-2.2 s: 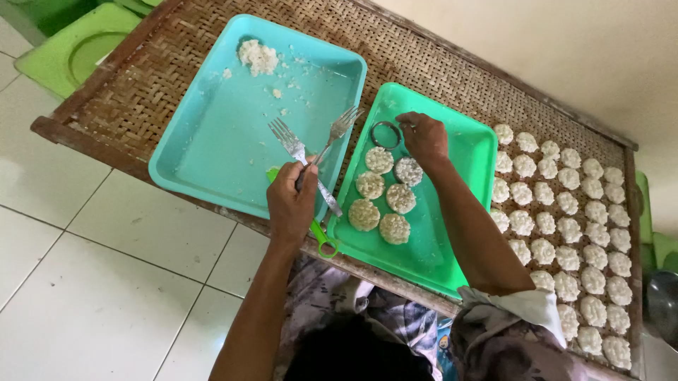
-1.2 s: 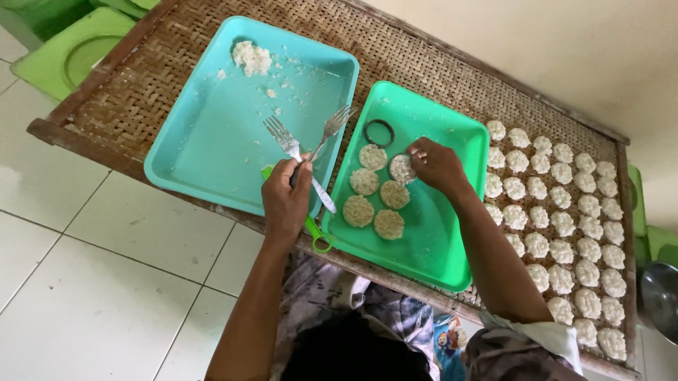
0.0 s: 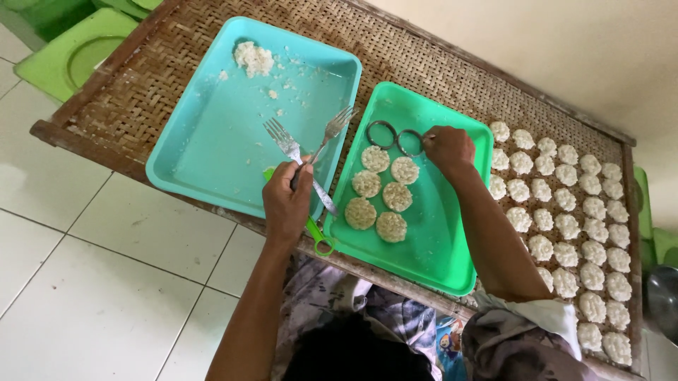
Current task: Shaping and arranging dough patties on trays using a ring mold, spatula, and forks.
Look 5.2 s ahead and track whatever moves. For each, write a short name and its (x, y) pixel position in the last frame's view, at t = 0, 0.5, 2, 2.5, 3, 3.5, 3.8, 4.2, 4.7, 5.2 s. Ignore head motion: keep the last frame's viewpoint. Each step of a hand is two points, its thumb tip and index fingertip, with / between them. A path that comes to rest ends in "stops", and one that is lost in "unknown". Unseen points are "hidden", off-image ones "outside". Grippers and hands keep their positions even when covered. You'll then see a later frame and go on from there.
green plastic spatula: (310, 223) (310, 223) (297, 58) (266, 26) (261, 47) (281, 55) (299, 48) (291, 65) (256, 115) (265, 110)
shiny broad-handled metal fork: (302, 165) (281, 158) (210, 135) (209, 129) (209, 132) (209, 130) (208, 128) (202, 128) (203, 137) (186, 148)
darker slim metal fork: (321, 146) (300, 134) (221, 113) (225, 110) (223, 112) (224, 112) (222, 112) (214, 102) (202, 103) (182, 110)
lump of white dough: (258, 61) (258, 61) (258, 61) (254, 55) (263, 68) (261, 64) (271, 54) (269, 69) (232, 124) (234, 112)
left hand: (308, 166)/(311, 170) (287, 156)/(295, 155) (213, 135)/(218, 134) (218, 135)/(221, 129) (217, 136)/(220, 132) (214, 133)/(222, 130) (214, 132)/(220, 129) (209, 128)/(214, 121) (198, 133)/(202, 125) (176, 141)/(179, 130)
right hand: (429, 140)/(428, 139) (415, 139)/(403, 134) (343, 71)/(329, 63) (307, 16)/(288, 14) (301, 37)/(290, 32) (333, 66)/(315, 61) (341, 64)/(326, 56) (332, 77)/(320, 65) (305, 115)/(288, 112) (305, 109)/(288, 102)

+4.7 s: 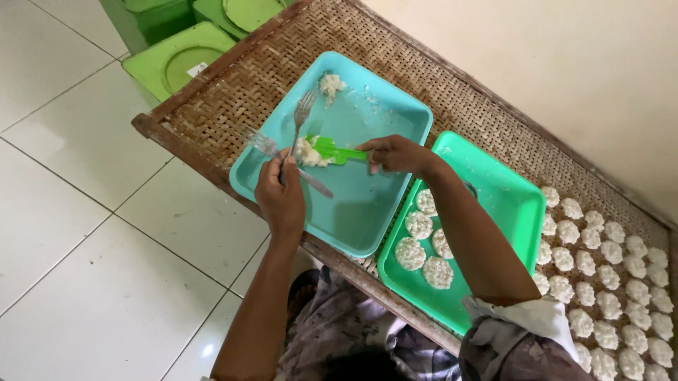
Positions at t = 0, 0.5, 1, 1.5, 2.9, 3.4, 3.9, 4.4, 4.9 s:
green plastic spatula: (341, 153) (349, 147) (346, 144) (387, 137) (298, 171) (472, 181) (505, 207) (511, 206) (512, 203)
shiny broad-handled metal fork: (289, 164) (274, 172) (266, 173) (263, 175) (240, 186) (320, 193) (442, 205) (460, 200) (454, 201)
darker slim metal fork: (296, 134) (279, 139) (274, 149) (269, 147) (236, 144) (345, 165) (461, 194) (476, 194) (471, 196)
lump of white dough: (308, 152) (316, 145) (315, 147) (320, 151) (261, 164) (438, 154) (472, 185) (479, 192) (468, 188)
left hand: (287, 161)/(289, 152) (268, 166)/(270, 154) (266, 170)/(264, 160) (259, 172)/(260, 160) (231, 176)/(237, 164) (326, 191)/(332, 189) (449, 208)/(441, 208) (468, 202)/(458, 197) (464, 206)/(452, 200)
right hand: (375, 156)/(359, 150) (377, 151)/(363, 142) (377, 151)/(366, 146) (420, 134)/(413, 132) (334, 172)/(319, 170) (505, 204)/(493, 190) (527, 232)/(521, 219) (535, 228)/(528, 218) (535, 227)/(528, 217)

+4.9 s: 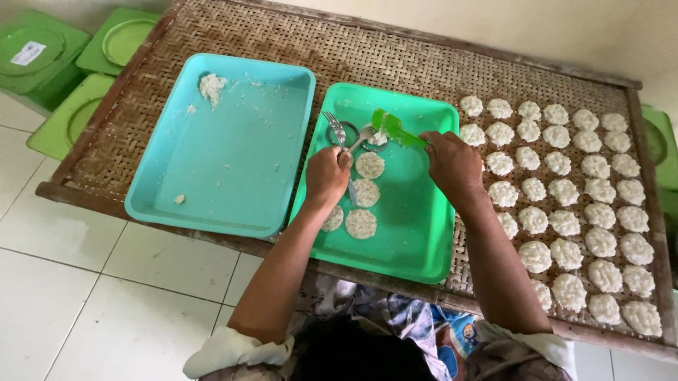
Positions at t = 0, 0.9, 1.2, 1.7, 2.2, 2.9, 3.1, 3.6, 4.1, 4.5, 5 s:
green plastic spatula: (402, 132) (327, 140) (258, 139) (215, 78) (221, 89) (197, 179) (200, 193) (237, 145) (369, 122) (371, 125) (375, 118)
shiny broad-handled metal fork: (343, 155) (224, 167) (154, 196) (135, 200) (118, 206) (54, 238) (33, 253) (94, 217) (293, 152) (318, 147) (267, 158)
darker slim metal fork: (357, 143) (236, 139) (155, 164) (135, 174) (117, 174) (27, 204) (8, 222) (87, 176) (306, 139) (327, 139) (279, 141)
lump of white dough: (212, 88) (212, 88) (212, 88) (212, 88) (201, 93) (179, 193) (177, 205) (203, 148) (339, 122) (343, 127) (340, 131)
left hand: (350, 156)/(345, 154) (224, 167)/(236, 160) (151, 192)/(156, 183) (131, 199)/(137, 190) (113, 205)/(122, 195) (40, 237)/(47, 218) (27, 252)/(32, 234) (87, 217)/(101, 201) (299, 153)/(300, 149) (320, 149)/(319, 151) (268, 157)/(274, 155)
right hand: (430, 147)/(423, 140) (365, 161)/(349, 146) (287, 150)/(269, 138) (241, 85)/(222, 77) (239, 92)/(221, 88) (217, 169)/(201, 168) (221, 183)/(208, 185) (264, 144)/(251, 140) (397, 130)/(383, 124) (403, 134)/(389, 127) (414, 131)/(396, 123)

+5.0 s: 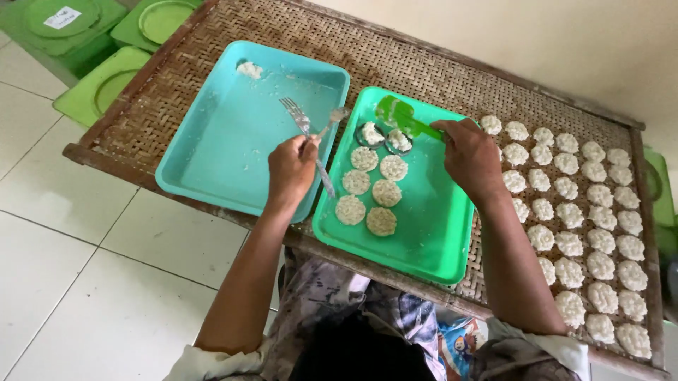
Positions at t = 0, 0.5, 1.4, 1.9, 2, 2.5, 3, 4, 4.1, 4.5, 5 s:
green plastic spatula: (411, 123) (362, 146) (272, 189) stops
shiny broad-handled metal fork: (310, 145) (282, 161) (419, 178) (481, 129) (473, 129) (446, 132) (448, 135) (437, 136) (446, 133) (438, 135) (445, 134)
darker slim metal fork: (324, 131) (296, 136) (428, 169) (379, 137) (377, 136) (385, 140) (391, 143) stops
left hand: (313, 144)/(316, 144) (284, 161)/(290, 168) (412, 196)/(410, 197) (361, 150)/(362, 146) (364, 145)/(367, 139) (374, 150)/(376, 147) (377, 152)/(380, 148) stops
right hand: (449, 137)/(433, 128) (319, 181)/(311, 176) (458, 204)/(448, 193) (518, 128)/(513, 127) (502, 124)/(498, 122) (468, 138)/(464, 132) (463, 141)/(454, 133) (452, 142)/(444, 137) (462, 142)/(453, 135) (453, 142)/(444, 137) (463, 141)/(452, 136)

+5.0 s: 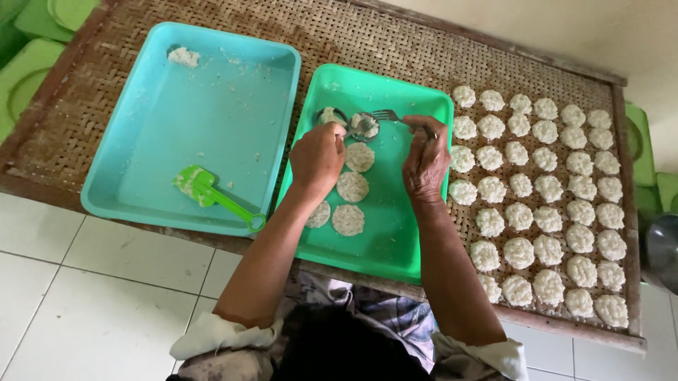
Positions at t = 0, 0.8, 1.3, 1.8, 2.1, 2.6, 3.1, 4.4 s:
shiny broad-handled metal fork: (404, 121) (400, 123) (394, 122) (390, 120) (388, 119) (387, 122) (412, 117) (391, 122)
darker slim metal fork: (349, 131) (347, 132) (339, 132) (338, 130) (338, 129) (337, 133) (335, 130) (332, 136)
left hand: (338, 142)/(340, 138) (335, 142)/(339, 138) (324, 142)/(328, 139) (323, 140)/(326, 136) (324, 138)/(327, 134) (323, 143)/(327, 139) (321, 139)/(326, 134) (321, 146)/(324, 144)
right hand: (425, 128)/(412, 122) (421, 129)/(409, 122) (411, 128)/(400, 120) (408, 125)/(397, 119) (404, 127)/(393, 122) (405, 128)/(393, 124) (436, 119)/(430, 111) (411, 122)/(402, 115)

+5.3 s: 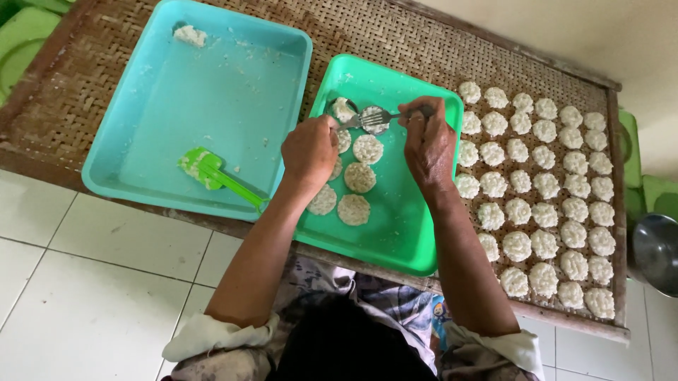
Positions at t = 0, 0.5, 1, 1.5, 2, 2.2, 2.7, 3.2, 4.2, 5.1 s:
shiny broad-handled metal fork: (397, 115) (420, 117) (414, 113) (416, 112) (411, 109) (410, 114) (407, 118) (408, 113) (432, 116) (423, 121)
darker slim metal fork: (344, 125) (350, 124) (356, 128) (353, 125) (349, 125) (348, 125) (335, 126) (337, 128) (354, 129) (361, 132)
left hand: (331, 133)/(334, 132) (340, 133)/(342, 131) (347, 136)/(349, 134) (340, 132)/(343, 131) (335, 134)/(337, 132) (333, 133)/(337, 129) (322, 134)/(325, 128) (323, 137)/(327, 131) (343, 136)/(346, 135) (351, 138)/(354, 135)
right hand: (418, 116)/(409, 108) (439, 113)/(431, 107) (437, 112)/(428, 105) (436, 111)/(427, 105) (434, 109)/(425, 102) (431, 112)/(420, 107) (434, 112)/(425, 108) (436, 109)/(428, 104) (454, 107)/(449, 105) (443, 107)/(440, 105)

